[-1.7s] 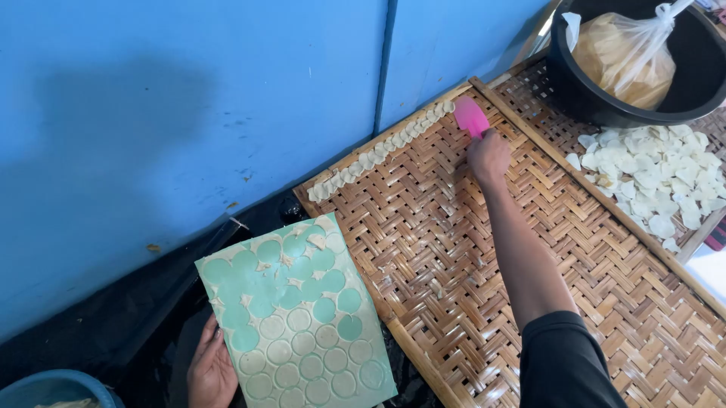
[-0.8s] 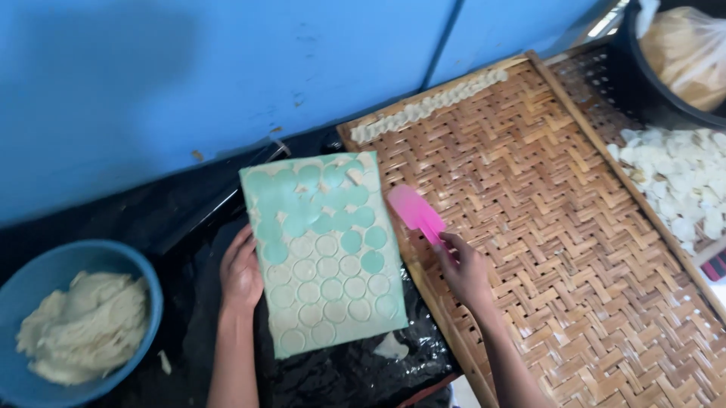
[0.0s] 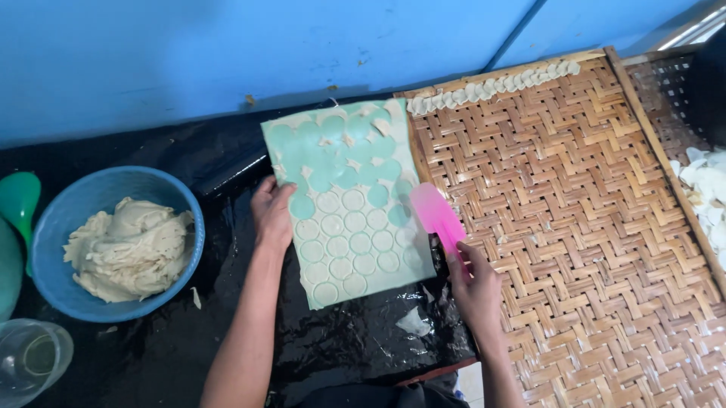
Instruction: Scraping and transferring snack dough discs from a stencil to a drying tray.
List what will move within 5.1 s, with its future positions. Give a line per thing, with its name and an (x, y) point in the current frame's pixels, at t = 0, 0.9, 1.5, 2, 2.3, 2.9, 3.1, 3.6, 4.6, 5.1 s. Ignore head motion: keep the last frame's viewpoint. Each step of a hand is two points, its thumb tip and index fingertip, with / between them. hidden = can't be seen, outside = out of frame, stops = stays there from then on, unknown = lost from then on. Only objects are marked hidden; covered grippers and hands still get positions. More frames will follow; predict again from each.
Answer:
pink spatula: (440, 220) (414, 230) (408, 228) (562, 143) (607, 97) (614, 91) (619, 91) (520, 130) (445, 241) (441, 240)
pale dough disc: (378, 219) (375, 216) (373, 212) (546, 118) (585, 72) stops
right hand: (452, 258)/(458, 245) (432, 259)/(437, 249) (430, 262)/(427, 255) (562, 175)/(568, 172) (602, 122)/(608, 124) (607, 112)/(611, 117) (612, 112)/(618, 117) (532, 162)/(535, 157) (459, 272)/(466, 266) (457, 270)/(463, 262)

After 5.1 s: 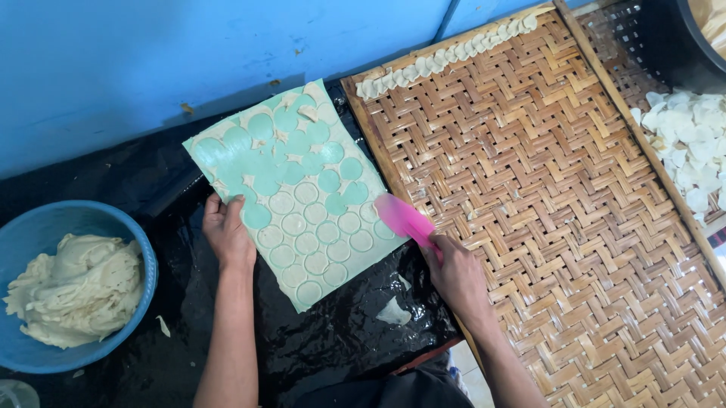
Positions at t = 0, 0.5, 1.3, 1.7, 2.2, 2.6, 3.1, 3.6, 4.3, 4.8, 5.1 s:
green stencil sheet: (298, 192) (296, 191) (296, 192) (297, 195) (299, 195) (302, 197) (295, 188) stops
pink spatula: (407, 221) (402, 224) (538, 87) (567, 35) (572, 43) (578, 36) (433, 155) (425, 226) (416, 226) (420, 218) (492, 146)
pale dough disc: (370, 211) (368, 211) (529, 60) (558, 10) (556, 19) (547, 20) stops
pale dough disc: (385, 229) (384, 229) (383, 229) (381, 234) (382, 236) (384, 233) (383, 219) (383, 215) (382, 215) (391, 201) (467, 123)
right hand: (426, 249)/(432, 239) (427, 253)/(429, 245) (536, 119)/(529, 120) (563, 59)/(561, 65) (564, 67)/(567, 71) (572, 74)/(583, 68) (453, 189)/(457, 178) (443, 259)/(451, 249) (436, 256)/(441, 247) (447, 250)/(440, 248) (507, 182)/(500, 180)

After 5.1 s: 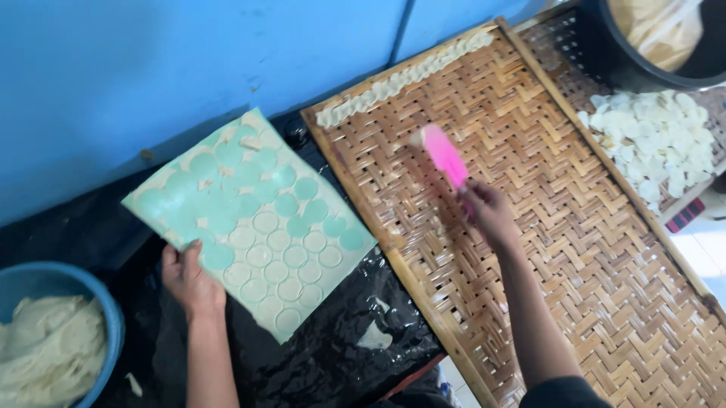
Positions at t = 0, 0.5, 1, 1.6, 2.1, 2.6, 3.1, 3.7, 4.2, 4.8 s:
green stencil sheet: (252, 220) (250, 230) (251, 231) (253, 235) (258, 225) (242, 221) (238, 218) (229, 208) (305, 179) (362, 179)
pink spatula: (446, 156) (508, 59) (513, 52) (512, 53) (365, 234) (367, 265) (360, 261) (377, 250) (432, 195) (516, 64)
pale dough disc: (420, 137) (492, 39) (495, 34) (486, 38) (486, 38) (486, 38) (486, 38) (486, 38) (486, 38) hidden
pale dough disc: (330, 257) (322, 266) (319, 274) (324, 272) (337, 259) (335, 253) (333, 252) (349, 233) (399, 174) (492, 46)
pale dough disc: (265, 222) (265, 226) (265, 230) (267, 231) (267, 225) (260, 226) (259, 224) (258, 220) (319, 190) (370, 176)
pale dough disc: (315, 241) (314, 245) (313, 251) (316, 250) (318, 247) (309, 245) (308, 242) (307, 238) (367, 209) (414, 195)
pale dough disc: (279, 239) (279, 243) (278, 248) (281, 248) (282, 245) (274, 244) (273, 241) (272, 239) (333, 209) (381, 194)
pale dough disc: (295, 256) (295, 259) (294, 264) (296, 263) (297, 262) (291, 260) (291, 257) (289, 255) (349, 225) (397, 208)
left hand: (198, 242)/(187, 231) (199, 245)/(190, 230) (217, 262)/(203, 249) (202, 248)/(190, 232) (209, 251)/(179, 234) (200, 252)/(177, 241) (199, 252)/(178, 242) (188, 252)/(169, 234) (258, 214)/(245, 197) (317, 194)/(306, 175)
right hand: (464, 190)/(458, 188) (508, 83)/(505, 86) (512, 73)/(510, 77) (516, 83)/(523, 78) (395, 263)/(396, 250) (390, 290)/(393, 279) (386, 287)/(389, 275) (406, 283)/(400, 281) (454, 233)/(447, 229) (518, 89)/(522, 90)

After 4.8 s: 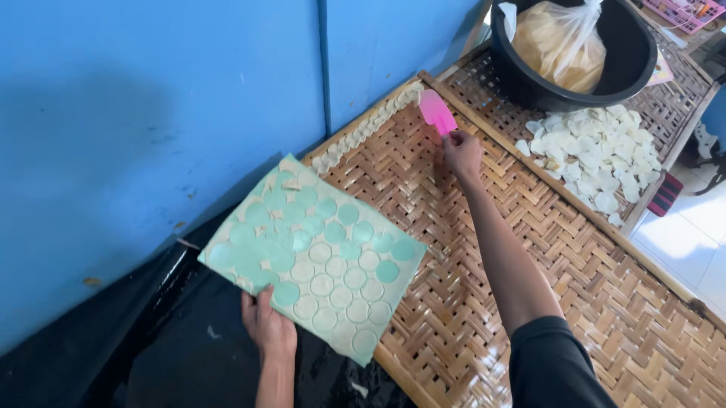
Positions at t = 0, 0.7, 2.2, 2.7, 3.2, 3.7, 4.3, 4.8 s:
green stencil sheet: (314, 257) (322, 264) (196, 348) (200, 351) (202, 354) (197, 358) (207, 354) (207, 356)
pink spatula: (438, 114) (451, 96) (277, 341) (249, 344) (248, 345) (261, 326) (300, 232) (304, 232)
pale dough disc: (321, 253) (325, 256) (203, 342) (204, 349) (206, 350) (209, 340) (259, 232) (259, 237)
pale dough disc: (369, 261) (374, 265) hidden hidden hidden (269, 352) (275, 350) (275, 351)
pale dough disc: (336, 267) (341, 271) (225, 355) (227, 360) (229, 362) (230, 365) stops
pale dough disc: (355, 278) (360, 283) (248, 366) (250, 371) (250, 373) (252, 375) stops
left hand: (270, 286)/(256, 267) (273, 289)/(263, 273) (138, 398)/(118, 376) (140, 404)/(120, 380) (142, 405)/(121, 380) (141, 407)/(124, 383) outside/(130, 384) outside/(132, 385)
right hand: (445, 135)/(450, 135) (458, 117)/(463, 112) (311, 365)/(314, 347) (285, 366)/(286, 350) (281, 365)/(284, 348) (303, 347)/(299, 342) (323, 253)/(329, 243) (324, 251)/(330, 242)

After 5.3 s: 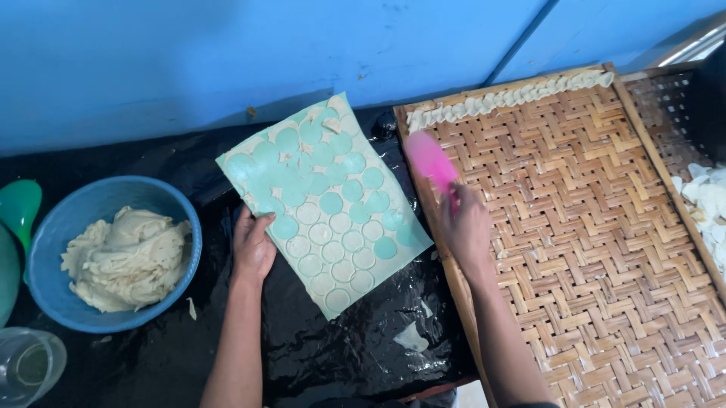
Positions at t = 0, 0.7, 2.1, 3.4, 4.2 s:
pink spatula: (433, 163) (412, 241) (451, 165) (443, 164) (381, 231)
pale dough disc: (372, 230) (372, 230) (427, 145) (425, 131) (425, 131)
right hand: (446, 194)/(454, 186) (431, 270)/(437, 261) (459, 198)/(460, 195) (462, 195)/(467, 184) (405, 259)/(407, 247)

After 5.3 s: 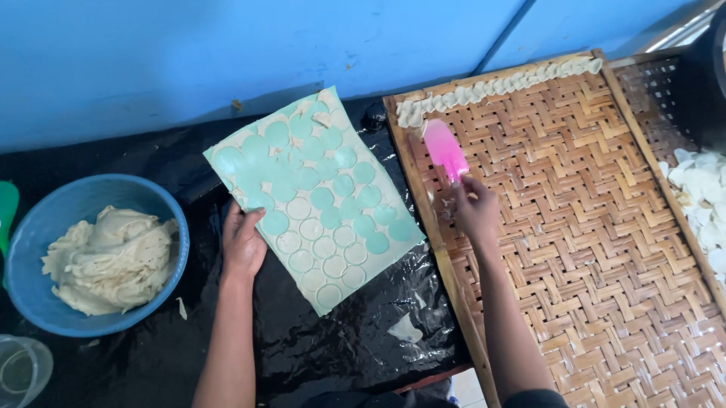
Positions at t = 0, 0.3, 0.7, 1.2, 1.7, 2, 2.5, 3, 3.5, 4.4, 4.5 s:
green stencil sheet: (315, 198) (316, 199) (314, 199) (311, 194) (308, 194) (308, 193) (309, 196) (313, 195) (315, 197) (303, 190) (302, 190)
pink spatula: (446, 151) (448, 129) (452, 132) (388, 190) (381, 232) (378, 232) (372, 237) (451, 151) (462, 129) (381, 228) (387, 236)
pale dough disc: (427, 129) (426, 109) (422, 114) stops
pale dough disc: (344, 236) (345, 235) (344, 235) (340, 235) (339, 233) (338, 233) (330, 235) (430, 130) (438, 108) (427, 112) (427, 112)
left hand: (262, 211)/(255, 186) (262, 210)/(257, 186) (260, 211)/(255, 187) (258, 208)/(251, 184) (257, 208)/(249, 185) (256, 208)/(248, 185) (257, 208)/(250, 183) (262, 207)/(255, 183) (262, 207)/(257, 184) (250, 206)/(242, 181) (250, 206)/(241, 180)
right hand: (453, 185)/(455, 179) (456, 157)/(464, 154) (460, 156)/(467, 152) (414, 219)/(415, 205) (407, 256)/(410, 244) (406, 254)/(408, 243) (404, 261)/(403, 251) (463, 185)/(467, 178) (469, 156)/(476, 152) (409, 255)/(412, 242) (414, 262)/(417, 249)

